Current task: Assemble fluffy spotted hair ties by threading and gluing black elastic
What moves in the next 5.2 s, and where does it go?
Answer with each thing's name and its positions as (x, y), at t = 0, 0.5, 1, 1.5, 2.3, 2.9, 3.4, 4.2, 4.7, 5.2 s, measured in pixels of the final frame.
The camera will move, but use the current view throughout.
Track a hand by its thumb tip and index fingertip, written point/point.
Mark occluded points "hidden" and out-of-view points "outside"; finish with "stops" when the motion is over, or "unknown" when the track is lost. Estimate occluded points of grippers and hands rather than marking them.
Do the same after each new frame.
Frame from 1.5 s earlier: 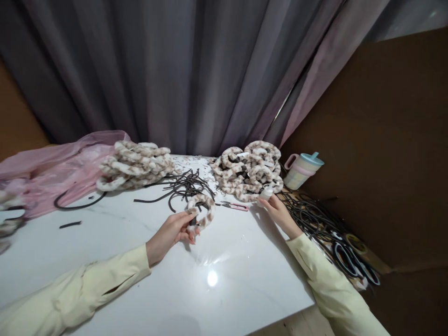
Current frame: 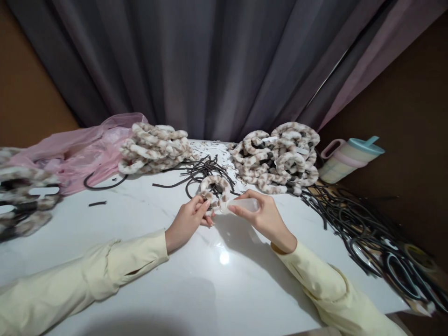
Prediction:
small translucent glue bottle: (243, 205) (243, 204) (245, 204) (248, 203) (249, 204) (252, 202) (301, 169) (291, 194) stops
pink thread snips: (257, 198) (257, 198) (257, 198) (257, 198) (257, 198) (257, 198) (257, 198) (257, 198) (251, 196) (248, 187)
right hand: (230, 204)/(237, 206) (230, 203)/(236, 204) (231, 204)/(237, 204) (233, 204)/(238, 204) (232, 204)/(239, 205) (238, 200)/(244, 201) (299, 166)/(294, 165) (295, 201)/(300, 198) (259, 200)/(255, 202) (252, 182)/(249, 186)

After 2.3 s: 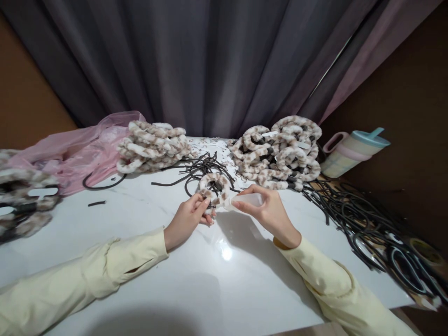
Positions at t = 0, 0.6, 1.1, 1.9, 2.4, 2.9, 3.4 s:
small translucent glue bottle: (246, 200) (249, 198) (302, 163) (292, 189) stops
pink thread snips: (257, 194) (257, 194) (257, 194) (257, 194) (251, 193) (248, 184) (229, 207)
left hand: (213, 198)/(208, 206) (213, 198)/(208, 206) (214, 197)/(208, 206) (214, 198)/(207, 206) (214, 197)/(212, 204) (213, 192)/(210, 201) (208, 190)/(209, 201)
right hand: (232, 201)/(239, 201) (237, 197)/(244, 198) (300, 161)/(295, 159) (296, 196)/(302, 194) (260, 196)/(256, 199) (252, 178)/(249, 182) (225, 211)/(231, 215)

